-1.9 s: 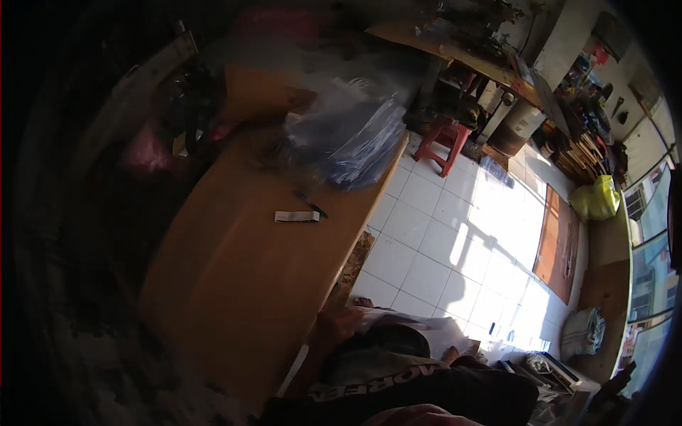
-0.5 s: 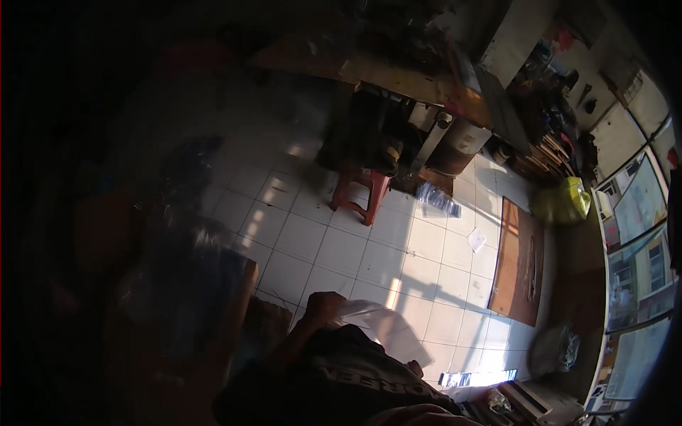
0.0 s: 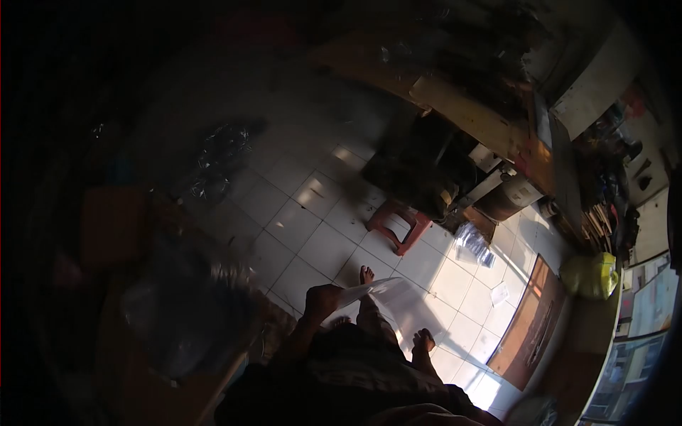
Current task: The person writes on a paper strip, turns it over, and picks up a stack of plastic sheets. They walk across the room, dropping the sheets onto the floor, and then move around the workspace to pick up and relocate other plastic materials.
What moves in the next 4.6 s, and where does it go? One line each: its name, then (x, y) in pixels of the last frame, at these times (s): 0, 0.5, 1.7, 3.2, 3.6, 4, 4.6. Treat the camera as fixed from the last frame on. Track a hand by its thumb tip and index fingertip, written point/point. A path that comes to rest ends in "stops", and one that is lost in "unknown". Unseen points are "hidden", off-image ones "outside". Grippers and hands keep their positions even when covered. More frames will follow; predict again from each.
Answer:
stack of long clear plastic sheets: (396, 296) (370, 215) (268, 111) (281, 56) (288, 44) (305, 37) (314, 35)
left hand: (341, 295)/(342, 289) (329, 195)/(325, 198) (236, 83)/(234, 86) (258, 26)/(256, 27) (267, 25)/(265, 27) (283, 16)/(281, 17) (296, 18)/(294, 19)
right hand: (424, 326)/(424, 325) (409, 217)/(408, 220) (290, 93)/(293, 95) (302, 44)/(303, 46) (303, 26)/(305, 28) (317, 23)/(318, 25) (324, 19)/(325, 20)

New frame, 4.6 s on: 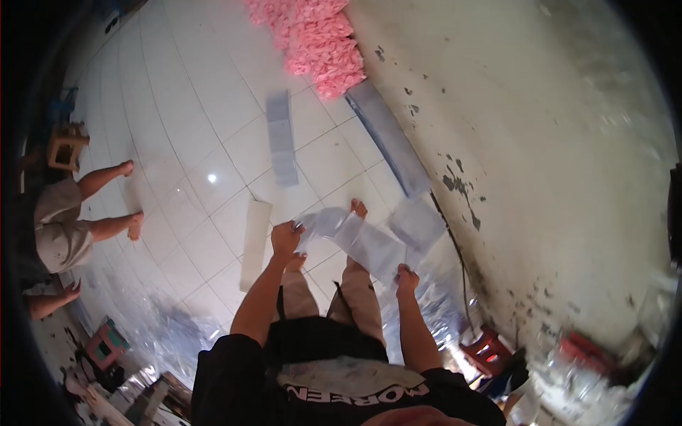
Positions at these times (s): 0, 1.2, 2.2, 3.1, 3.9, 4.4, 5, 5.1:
stack of long clear plastic sheets: (353, 233) (385, 136) (388, 129) stops
left hand: (305, 224)/(296, 227) (310, 252)/(305, 249) (347, 265)/(336, 266) (349, 262)/(341, 265) (305, 273)/(300, 272) (249, 345)/(248, 342) (309, 367)/(313, 362) (314, 363)/(319, 358)
right hand: (401, 262)/(401, 262) (423, 170)/(421, 170) (363, 141)/(367, 135) (386, 173)/(390, 170) (357, 250)/(358, 251) (270, 267)/(274, 267) (211, 283)/(214, 278) (196, 293)/(198, 288)

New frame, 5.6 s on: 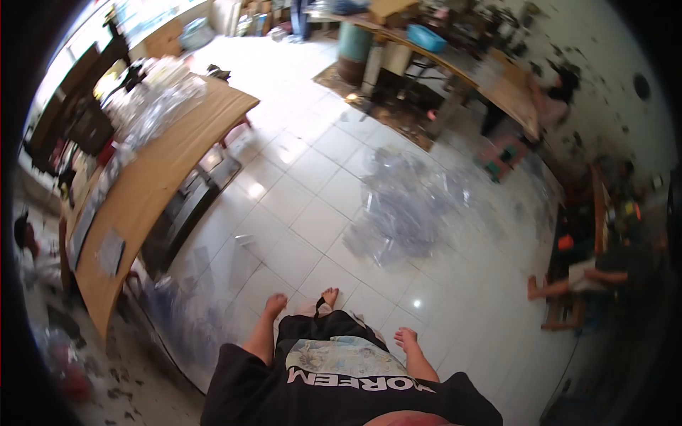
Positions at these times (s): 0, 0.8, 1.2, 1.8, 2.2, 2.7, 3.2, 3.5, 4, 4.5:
left hand: (286, 295)/(285, 295) (270, 144)/(269, 145) (259, 87)/(261, 96) (248, 91)/(253, 92) (247, 91)/(253, 92) (244, 91)/(247, 96) (222, 74)/(221, 82) (199, 52)/(200, 55) (185, 36)/(183, 39) (158, 42)/(153, 44)
right hand: (401, 325)/(399, 325) (388, 212)/(387, 215) (360, 140)/(359, 144) (343, 92)/(344, 95) (320, 79)/(321, 82) (276, 40)/(276, 43) (284, 40)/(285, 43) (270, 36)/(272, 38) (237, 29)/(238, 31) (211, 32)/(213, 34)

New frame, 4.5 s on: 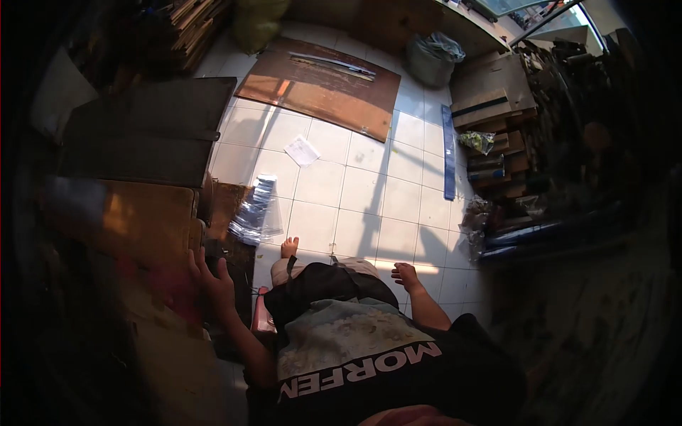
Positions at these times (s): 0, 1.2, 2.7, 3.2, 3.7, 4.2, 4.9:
right hand: (395, 261)/(394, 262) (343, 254)/(343, 257) (344, 245)/(343, 247) stops

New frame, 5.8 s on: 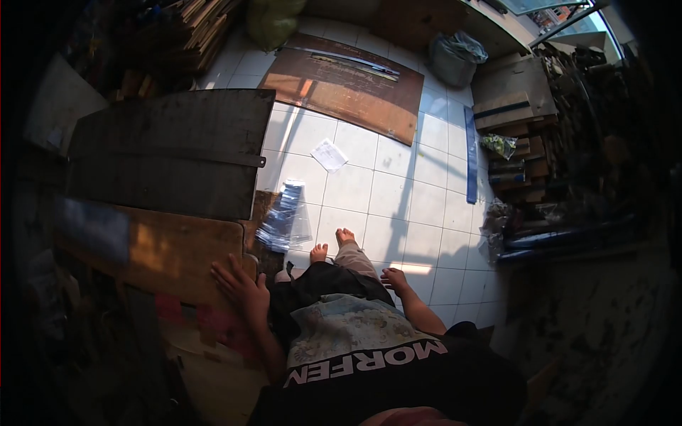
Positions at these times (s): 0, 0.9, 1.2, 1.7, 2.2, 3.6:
right hand: (384, 267)/(382, 269) (385, 266)/(383, 267) (386, 267)/(384, 268) (385, 265)/(384, 267) (386, 260)/(385, 262) (372, 242)/(371, 242)

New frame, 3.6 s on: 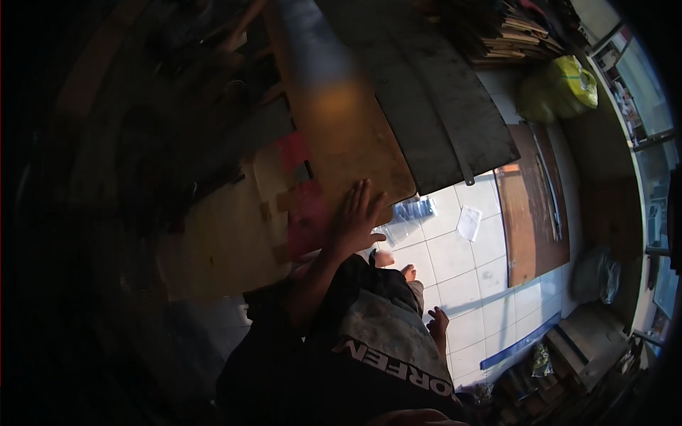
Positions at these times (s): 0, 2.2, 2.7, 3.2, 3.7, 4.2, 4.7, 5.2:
left hand: (383, 231)/(384, 190) outside (398, 423)/(400, 419) outside outside outside stops
right hand: (437, 306)/(434, 305) (411, 362)/(407, 358) (352, 377)/(353, 374) (352, 365)/(353, 363) (359, 373)/(360, 371) (359, 368)/(361, 366) (370, 363)/(372, 360) (363, 367)/(364, 364)

